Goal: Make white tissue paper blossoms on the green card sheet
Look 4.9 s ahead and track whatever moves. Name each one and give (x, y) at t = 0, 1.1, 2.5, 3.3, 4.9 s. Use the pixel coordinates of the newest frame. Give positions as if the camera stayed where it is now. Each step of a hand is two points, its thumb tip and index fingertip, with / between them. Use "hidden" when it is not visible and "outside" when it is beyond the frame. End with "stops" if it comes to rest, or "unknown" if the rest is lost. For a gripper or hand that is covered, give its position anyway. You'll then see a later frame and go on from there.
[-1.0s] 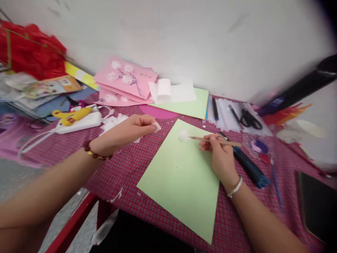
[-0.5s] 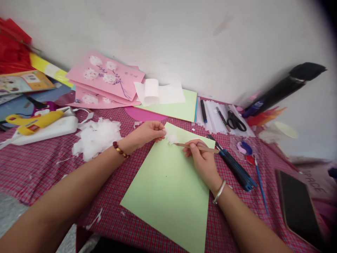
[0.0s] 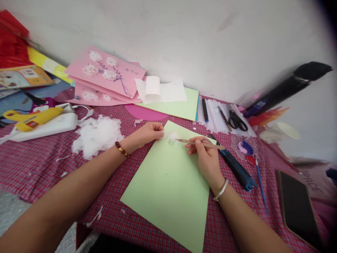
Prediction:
small white tissue piece: (165, 134) (165, 134) (168, 137) (174, 139) hidden
left hand: (164, 136)/(162, 137) (164, 136)/(162, 137) (165, 139)/(166, 138) (168, 140)/(173, 135) (62, 152)/(61, 156)

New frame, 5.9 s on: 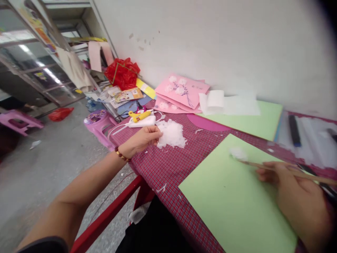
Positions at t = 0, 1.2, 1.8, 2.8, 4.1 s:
pointed wooden stick: (284, 171) (298, 171) (288, 172) (284, 170) (292, 173)
small white tissue piece: (161, 131) (239, 155) (243, 157) (232, 159) (232, 164)
left hand: (164, 135)/(159, 137) (237, 158)/(234, 158) (239, 153)/(239, 156) (228, 157)/(226, 161) (226, 157)/(225, 159)
right hand: (274, 162)/(264, 165) (301, 163)/(276, 161) (285, 163)/(270, 165) (280, 162)/(265, 164) (288, 165)/(273, 166)

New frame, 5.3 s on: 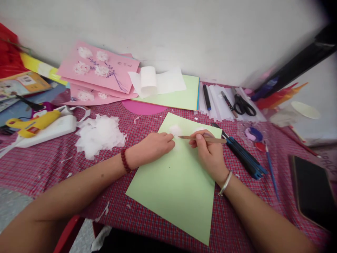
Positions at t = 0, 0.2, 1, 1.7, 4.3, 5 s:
pointed wooden stick: (203, 139) (203, 137) (198, 141) (212, 132) (199, 139) (200, 138)
small white tissue piece: (175, 144) (174, 140) (168, 144) (177, 135) hidden hidden
small white tissue piece: hidden hidden hidden hidden (90, 149) (77, 139)
left hand: (169, 146)/(167, 148) (168, 140)/(168, 143) (160, 145)/(162, 146) (168, 138)/(169, 140) (95, 155)/(95, 145) (85, 142)/(84, 151)
right hand: (197, 134)/(191, 140) (198, 132)/(192, 137) (194, 136)/(190, 141) (211, 126)/(204, 131) (198, 135)/(192, 139) (200, 133)/(195, 138)

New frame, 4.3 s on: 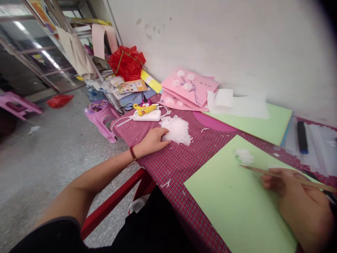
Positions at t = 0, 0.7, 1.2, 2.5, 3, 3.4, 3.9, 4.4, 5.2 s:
pointed wooden stick: (284, 178) (289, 176) (281, 177) (286, 174) (286, 175) (288, 174) (294, 176) (271, 174) (278, 179)
small white tissue piece: (167, 136) (168, 126) (228, 131) (224, 147) (219, 151) (236, 151) (246, 154) (247, 154) hidden
left hand: (169, 141)/(170, 135) (172, 130)/(167, 135) (232, 136)/(225, 139) (226, 148)/(232, 148) (218, 148)/(227, 149) (234, 149)/(241, 148) (240, 153)/(246, 152) (242, 153)/(247, 151) (235, 145)/(239, 147)
right hand: (284, 172)/(271, 173) (293, 171)/(278, 173) (278, 169)/(267, 169) (283, 169)/(272, 168) (283, 169)/(272, 167) (284, 169)/(274, 167) (292, 171)/(280, 169) (265, 170)/(257, 168) (272, 175)/(262, 173)

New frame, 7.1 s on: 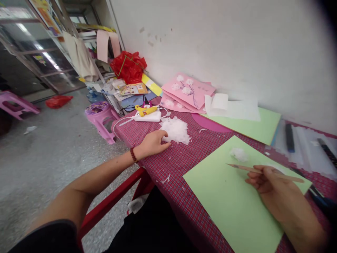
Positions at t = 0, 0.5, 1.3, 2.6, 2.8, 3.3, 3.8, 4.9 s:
pointed wooden stick: (263, 172) (264, 172) (275, 175) (274, 167) (276, 167) (278, 171) (255, 172) (277, 175)
small white tissue piece: (166, 139) (164, 136) (166, 132) (233, 153) (241, 152) (241, 152) hidden hidden
left hand: (170, 144)/(167, 139) (162, 137)/(162, 138) (164, 132)/(163, 132) (231, 154)/(230, 154) (236, 154)/(237, 156) (235, 155)/(237, 153) (233, 138)/(229, 140) (164, 142)/(164, 140)
right hand: (264, 167)/(256, 168) (261, 168)/(254, 168) (272, 169)/(263, 167) (272, 162)/(263, 161) (273, 162)/(265, 162) (274, 165)/(264, 165) (251, 173)/(243, 168) (269, 168)/(262, 170)

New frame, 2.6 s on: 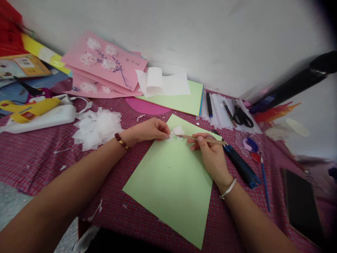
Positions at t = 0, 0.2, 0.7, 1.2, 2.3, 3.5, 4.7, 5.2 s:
pointed wooden stick: (201, 139) (202, 139) (203, 143) (189, 150) (203, 146) (200, 147) (192, 144) (194, 143)
small white tissue piece: (171, 137) (177, 133) (178, 132) hidden hidden hidden hidden hidden
small white tissue piece: hidden hidden hidden hidden (85, 148) (166, 122) (162, 130) (168, 129)
left hand: (169, 139)/(169, 139) (174, 137)/(175, 139) (175, 136)/(175, 134) (170, 120)/(166, 123) (85, 155)/(85, 153) (167, 127)/(170, 118) (165, 131)/(163, 128) (164, 128)/(165, 132)
right hand: (199, 136)/(194, 136) (200, 136)/(195, 136) (200, 139)/(194, 141) (186, 153)/(180, 151) (198, 142)/(194, 144) (195, 143)/(191, 144) (191, 144)/(186, 144) (193, 142)/(187, 142)

